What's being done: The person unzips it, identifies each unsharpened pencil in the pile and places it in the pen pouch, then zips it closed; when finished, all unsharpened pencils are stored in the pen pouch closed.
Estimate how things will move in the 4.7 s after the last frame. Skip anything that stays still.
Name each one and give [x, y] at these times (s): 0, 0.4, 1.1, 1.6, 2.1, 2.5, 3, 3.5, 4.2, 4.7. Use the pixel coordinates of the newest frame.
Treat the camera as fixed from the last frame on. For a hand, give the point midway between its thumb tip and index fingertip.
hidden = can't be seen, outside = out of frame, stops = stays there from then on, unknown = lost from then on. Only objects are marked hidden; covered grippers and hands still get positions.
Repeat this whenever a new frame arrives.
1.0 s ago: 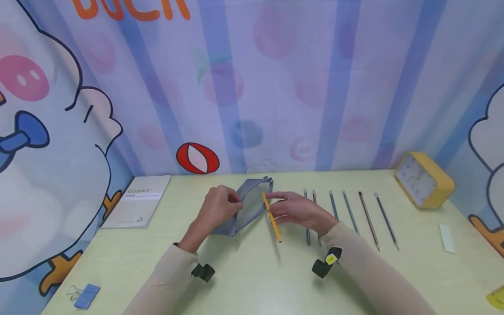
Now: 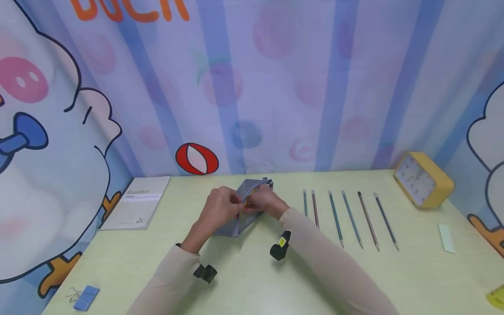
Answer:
teal unsharpened pencil: [306, 210] [306, 210] [306, 210] [306, 210] [308, 226] [309, 225] [307, 223] [307, 221] [301, 217] [272, 215]
right hand: [245, 194] [244, 198] [285, 188] [294, 198] [295, 200] [298, 197] [296, 208] [296, 207] [288, 199] [261, 197]

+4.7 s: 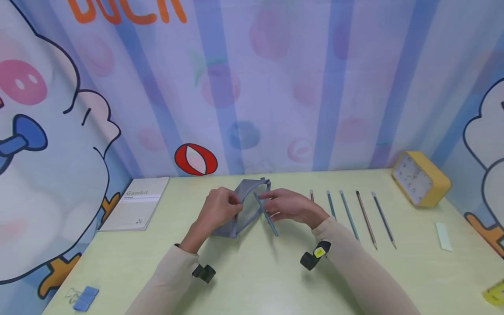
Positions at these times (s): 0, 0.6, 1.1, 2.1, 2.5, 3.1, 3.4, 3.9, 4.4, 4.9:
gray mesh zippered pen pouch: [245, 208] [244, 208] [243, 208] [244, 205] [242, 204] [240, 204] [241, 205] [242, 201] [242, 195] [243, 192]
teal unsharpened pencil: [266, 214] [244, 208] hidden hidden hidden hidden hidden hidden hidden hidden
left hand: [242, 203] [243, 202] [243, 203] [238, 197] [238, 196] [238, 196] [239, 197] [238, 210] [238, 217] [240, 214]
right hand: [260, 198] [249, 193] [246, 194] [238, 228] [243, 222] [246, 223] [248, 220] [248, 216] [247, 211] [248, 208]

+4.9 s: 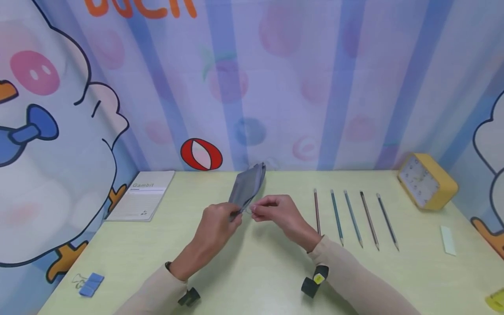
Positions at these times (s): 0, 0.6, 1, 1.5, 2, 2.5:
gray mesh zippered pen pouch: [247, 188] [256, 187] [258, 187] [263, 197] [260, 199] [261, 194]
left hand: [243, 210] [245, 207] [243, 206] [238, 208] [229, 201] [223, 192]
right hand: [252, 204] [256, 200] [264, 193] [289, 182] [304, 177] [303, 190]

